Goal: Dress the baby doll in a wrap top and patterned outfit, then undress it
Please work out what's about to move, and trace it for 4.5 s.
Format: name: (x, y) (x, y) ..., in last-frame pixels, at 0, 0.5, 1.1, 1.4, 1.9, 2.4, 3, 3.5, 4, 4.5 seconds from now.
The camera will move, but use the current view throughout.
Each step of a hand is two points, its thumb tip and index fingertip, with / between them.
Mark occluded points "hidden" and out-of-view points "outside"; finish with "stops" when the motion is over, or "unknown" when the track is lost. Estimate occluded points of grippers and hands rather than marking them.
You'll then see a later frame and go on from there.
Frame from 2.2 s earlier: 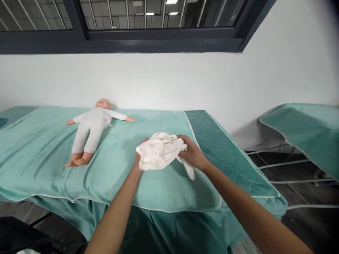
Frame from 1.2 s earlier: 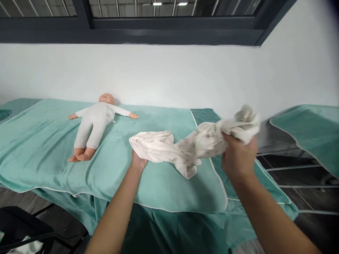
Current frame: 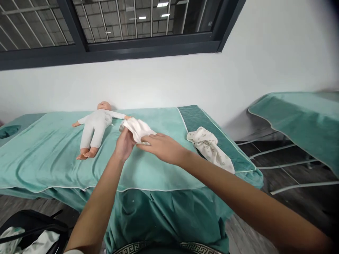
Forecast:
white baby wrap top: (139, 130) (146, 138) (150, 147) (150, 142) (155, 137) (148, 140) (156, 145) (152, 141) stops
left hand: (129, 124)/(138, 123) (152, 117)/(154, 122) (150, 134)/(148, 135) (139, 122)/(144, 119) (131, 121)/(130, 122) (120, 117)/(117, 121) (121, 132)/(123, 131) (119, 128)/(119, 129) (143, 137)/(143, 134) (138, 131)/(134, 123)

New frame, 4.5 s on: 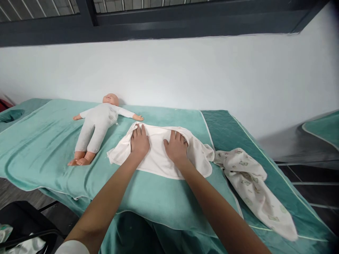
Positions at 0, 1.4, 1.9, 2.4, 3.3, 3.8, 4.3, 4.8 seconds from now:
white baby wrap top: (160, 150) (163, 140) (163, 139) (163, 140) (163, 141) (163, 143) (163, 145) (163, 147)
left hand: (146, 136)/(142, 125) (146, 126)/(145, 115) (147, 126)/(145, 114) (146, 127)/(144, 117) (153, 140)/(153, 141) (148, 154)/(147, 158) (148, 154)/(146, 158) (136, 149)/(138, 152)
right hand: (167, 140)/(172, 131) (171, 131)/(177, 123) (171, 131)/(177, 123) (171, 131)/(176, 125) (169, 131)/(174, 125) (173, 154)/(174, 154) (178, 161)/(182, 165) (183, 163)/(190, 170)

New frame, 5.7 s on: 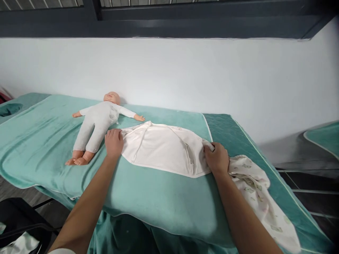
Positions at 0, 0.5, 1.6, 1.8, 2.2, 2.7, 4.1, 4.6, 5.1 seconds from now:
left hand: (119, 134)/(121, 132) (124, 134)/(125, 134) (132, 141)/(134, 136) (125, 141)/(124, 135) (124, 135)/(124, 137) (123, 140)/(123, 139) (139, 155)/(144, 152) (135, 162)/(146, 153) (139, 153)/(142, 147)
right hand: (207, 145)/(209, 144) (202, 145)/(200, 140) (153, 129)/(155, 127) (150, 132)/(154, 127) (157, 131)/(156, 129) (153, 132)/(154, 128) (159, 132)/(159, 130) (155, 131)/(157, 128) (155, 132)/(153, 128)

